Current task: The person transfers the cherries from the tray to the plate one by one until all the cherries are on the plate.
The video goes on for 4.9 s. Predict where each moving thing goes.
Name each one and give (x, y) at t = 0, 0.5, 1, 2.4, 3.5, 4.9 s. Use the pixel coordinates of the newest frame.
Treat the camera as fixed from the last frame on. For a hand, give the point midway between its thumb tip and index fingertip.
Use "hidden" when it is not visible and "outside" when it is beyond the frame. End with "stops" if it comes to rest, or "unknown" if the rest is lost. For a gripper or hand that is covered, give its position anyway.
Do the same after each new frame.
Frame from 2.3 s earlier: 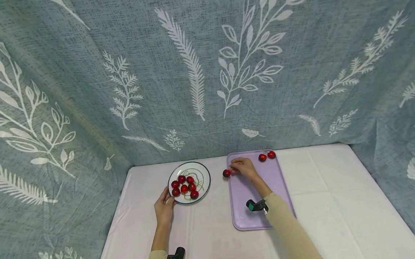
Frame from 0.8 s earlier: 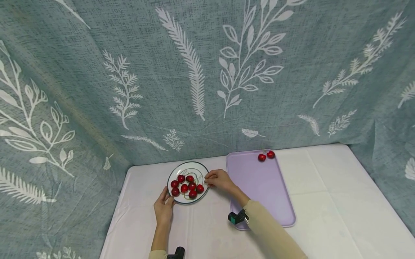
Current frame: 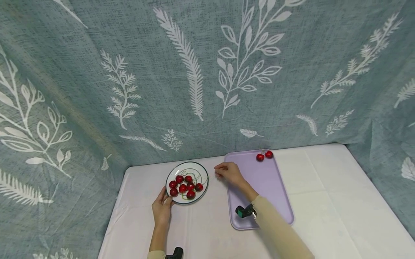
red cherry: (269, 155) (269, 155) hidden hidden (260, 150) (229, 162)
right hand: (208, 168) (226, 154) (240, 148) (255, 149) (254, 141) (226, 155)

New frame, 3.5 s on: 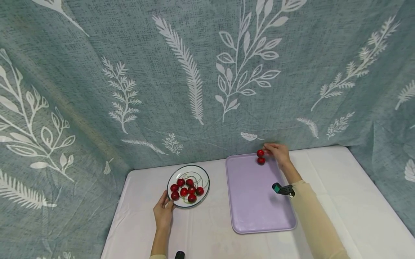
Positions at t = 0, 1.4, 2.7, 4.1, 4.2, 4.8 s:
red cherry: (261, 153) (229, 166) (206, 179) (197, 184) (197, 183) (198, 180)
right hand: (255, 144) (227, 158) (203, 170) (198, 179) (198, 179) (207, 169)

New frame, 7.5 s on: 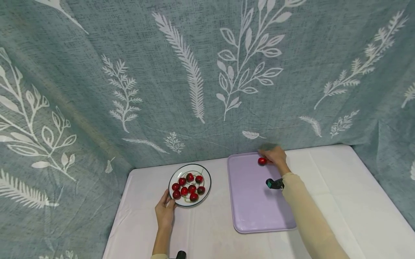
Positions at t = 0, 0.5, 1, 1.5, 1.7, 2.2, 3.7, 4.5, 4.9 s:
red cherry: (262, 161) (262, 161) (255, 160) stops
right hand: (253, 153) (254, 155) (250, 157) (251, 155) (252, 156) (245, 163) (235, 163) stops

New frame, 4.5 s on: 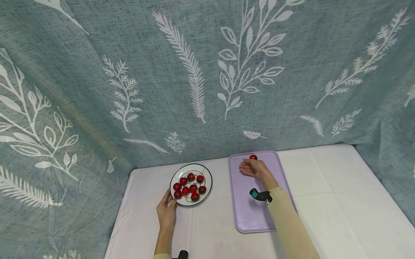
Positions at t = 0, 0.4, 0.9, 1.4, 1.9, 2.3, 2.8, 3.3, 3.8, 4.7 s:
red cherry: (253, 158) (255, 158) (250, 157) (235, 163) (220, 163) (209, 163) (202, 169) stops
right hand: (233, 160) (235, 161) (232, 164) (222, 172) (211, 170) (201, 171) (196, 175) (197, 173) (200, 172) (220, 168)

